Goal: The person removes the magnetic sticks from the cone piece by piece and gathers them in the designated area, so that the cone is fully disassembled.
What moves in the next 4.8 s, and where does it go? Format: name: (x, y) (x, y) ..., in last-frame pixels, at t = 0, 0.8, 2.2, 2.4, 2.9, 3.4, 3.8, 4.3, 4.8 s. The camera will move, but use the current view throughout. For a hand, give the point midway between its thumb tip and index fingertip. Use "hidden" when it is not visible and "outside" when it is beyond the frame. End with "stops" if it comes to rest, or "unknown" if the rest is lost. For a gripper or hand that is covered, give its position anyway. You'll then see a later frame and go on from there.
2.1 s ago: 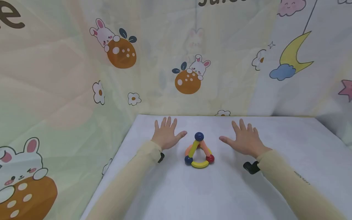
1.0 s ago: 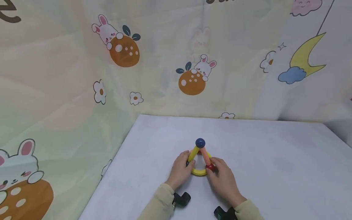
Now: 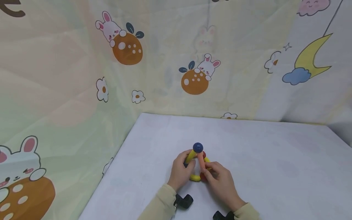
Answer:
dark blue magnetic ball: (198, 147) (195, 151) (216, 143) (222, 142) (219, 140) stops
straight yellow magnetic stick: hidden hidden (197, 154) (197, 153) (198, 154) (198, 154) (197, 155) (199, 152) (214, 157)
straight peach magnetic stick: (201, 162) (200, 169) (197, 166) (197, 167) (197, 166) (197, 166) (196, 168) (195, 169) (194, 171)
curved yellow magnetic stick: (207, 161) (206, 174) (206, 170) stops
right hand: (204, 168) (201, 153) (215, 142) (222, 142) (221, 140) (222, 141) (217, 144) (198, 154) (220, 157)

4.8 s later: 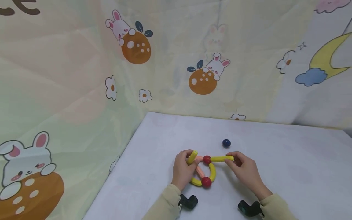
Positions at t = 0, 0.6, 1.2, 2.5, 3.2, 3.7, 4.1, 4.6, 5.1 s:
dark blue magnetic ball: hidden (183, 164) (178, 165) (190, 150) (189, 150) (189, 149) (189, 149) (189, 149) (192, 150)
red magnetic ball: (206, 182) hidden hidden (180, 166) stops
red magnetic ball: (207, 160) (204, 160) hidden (204, 167) (202, 167) (202, 166) (202, 166) (202, 166) (202, 169)
straight yellow magnetic stick: (222, 159) (223, 169) (218, 172) (220, 170) (252, 153) (258, 150) stops
straight yellow magnetic stick: (192, 157) (191, 158) (184, 159) (192, 148) (191, 147) (191, 148) (191, 147) (191, 147) (193, 149)
straight peach magnetic stick: (200, 172) hidden hidden (192, 156) stops
curved yellow magnetic stick: (196, 182) (184, 174) (177, 174) (182, 155) (181, 155) (180, 155) (181, 155) (180, 155) (184, 154)
curved yellow magnetic stick: (213, 171) (209, 175) (204, 174) hidden hidden hidden hidden hidden (198, 173)
left hand: (199, 156) (220, 169) (210, 170) (205, 169) (204, 167) (204, 167) (205, 167) (204, 167) (208, 169)
right hand: (228, 159) (226, 172) (223, 177) (227, 172) (260, 155) (267, 151) (266, 151) (266, 151) (251, 153)

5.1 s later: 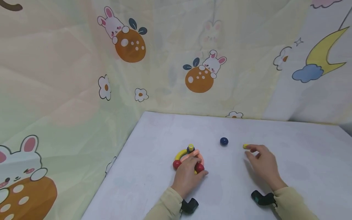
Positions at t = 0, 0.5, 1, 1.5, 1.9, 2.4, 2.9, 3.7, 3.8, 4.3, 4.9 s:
dark blue magnetic ball: (190, 150) (200, 152) (203, 155) (197, 159) (195, 164) (193, 163) (194, 164) (194, 163) (194, 163) (194, 163) (198, 167)
red magnetic ball: (177, 164) (180, 162) (182, 150) (184, 145) (182, 148) (180, 147) (181, 147) (181, 147) (181, 147) (182, 147) (193, 148)
red magnetic ball: (200, 168) (200, 173) (189, 169) (178, 166) (171, 164) (170, 163) (170, 163) (170, 163) (170, 163) (170, 163) (175, 158)
straight yellow magnetic stick: (191, 148) (196, 151) (213, 147) (212, 166) (210, 168) (217, 165) (247, 155) (257, 158) stops
straight peach magnetic stick: (189, 156) (190, 159) (195, 156) (189, 154) (184, 153) (182, 152) (182, 152) (182, 151) (182, 151) (183, 151) (190, 154)
curved yellow magnetic stick: (181, 153) (187, 154) (193, 150) (194, 149) (190, 151) (189, 151) (190, 151) (190, 151) (190, 151) (190, 151) (199, 155)
curved yellow magnetic stick: (196, 172) (187, 165) (179, 157) (177, 149) (173, 153) (171, 152) (172, 152) (172, 152) (172, 152) (173, 152) (182, 149)
curved peach magnetic stick: (201, 158) (201, 162) (201, 167) hidden hidden hidden hidden hidden hidden hidden (178, 164)
left hand: (206, 168) (209, 171) (199, 169) (193, 163) (201, 165) (200, 164) (199, 164) (199, 164) (199, 164) (200, 163) (203, 166)
right hand: (248, 151) (198, 153) (218, 144) (222, 171) (219, 173) (227, 168) (258, 158) (269, 159) (269, 159) (269, 159) (238, 163)

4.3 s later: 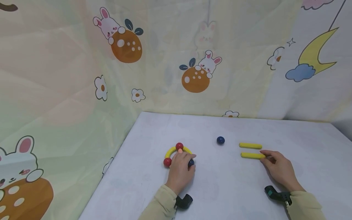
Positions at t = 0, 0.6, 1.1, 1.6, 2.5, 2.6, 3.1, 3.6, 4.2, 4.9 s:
dark blue magnetic ball: (191, 163) (195, 166) hidden hidden hidden hidden (170, 160) stops
red magnetic ball: (179, 147) (190, 147) (200, 153) (199, 155) (198, 158) (197, 159) (193, 161) stops
red magnetic ball: (167, 163) (173, 157) (181, 145) stops
straight peach magnetic stick: (180, 151) (187, 154) (187, 154) (185, 154) (206, 148) (207, 150) (208, 166) (208, 166) (223, 163) (253, 164)
curved yellow magnetic stick: (188, 150) (196, 154) (197, 163) (195, 165) (192, 164) (192, 164) hidden hidden hidden hidden
curved yellow magnetic stick: (170, 152) (179, 149) (191, 146) (192, 146) (192, 149) (191, 149) stops
curved peach magnetic stick: hidden (175, 163) (177, 152) (176, 151) (176, 151) (175, 152) (173, 150) stops
right hand: (264, 157) (234, 161) (213, 166) (197, 157) (209, 145) (210, 147) (214, 168) (216, 167) (232, 163) (263, 165)

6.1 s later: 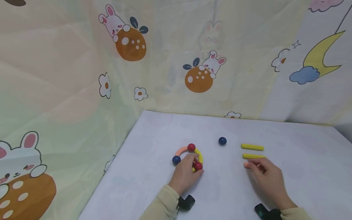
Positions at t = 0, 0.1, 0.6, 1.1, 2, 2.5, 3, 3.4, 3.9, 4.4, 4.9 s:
dark blue magnetic ball: (176, 160) (179, 160) (183, 159) (188, 155) (186, 157) (166, 171) (162, 173) (158, 174) stops
red magnetic ball: (199, 166) (201, 168) (205, 170) (207, 169) (227, 163) (209, 171) (205, 174) (209, 164) (211, 144) (209, 142) (209, 142)
red magnetic ball: (191, 148) (196, 148) (201, 150) (205, 150) (206, 152) hidden hidden hidden hidden hidden hidden
curved yellow magnetic stick: (194, 170) (196, 171) (197, 172) (198, 170) (178, 158) (154, 176) (149, 180) (145, 181) stops
curved yellow magnetic stick: (200, 155) (203, 157) (208, 157) (211, 157) (217, 154) (199, 162) (197, 166) (193, 163) stops
curved peach magnetic stick: (181, 150) (185, 151) (191, 150) (195, 149) (195, 149) (172, 162) (168, 165) (164, 165) stops
left hand: (203, 165) (204, 166) (202, 167) (203, 172) (178, 160) (198, 161) (198, 164) (192, 162) stops
right hand: (251, 165) (234, 168) (204, 172) (207, 171) (225, 163) (207, 172) (205, 176) (210, 166) (213, 145) stops

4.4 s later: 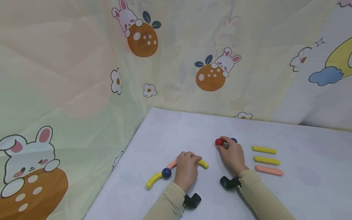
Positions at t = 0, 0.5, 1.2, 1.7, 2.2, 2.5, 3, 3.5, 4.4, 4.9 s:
dark blue magnetic ball: (166, 173) (166, 173) (174, 172) (174, 170) (174, 170) (175, 170) hidden hidden (204, 173) hidden
red magnetic ball: hidden hidden hidden (199, 162) (199, 161) (200, 162) (201, 163) (203, 164) (226, 179) (227, 173)
curved yellow magnetic stick: (153, 179) (153, 179) (160, 175) (165, 175) (164, 175) (165, 174) (166, 174) (164, 176) (179, 176) (174, 173)
curved yellow magnetic stick: (202, 163) (202, 163) (208, 164) (216, 163) (239, 166) (245, 172) (245, 172) (244, 172) (250, 173) (250, 173)
curved peach magnetic stick: (173, 164) (172, 164) (179, 164) hidden hidden hidden hidden (193, 162) (213, 171) (206, 166)
left hand: (202, 162) (201, 162) (206, 160) (203, 163) (201, 163) (203, 164) (205, 163) (191, 165) (211, 173) (204, 168)
right hand: (221, 143) (221, 146) (214, 168) (223, 166) (246, 169) (253, 176) (253, 173) (244, 175) (225, 181) (228, 175)

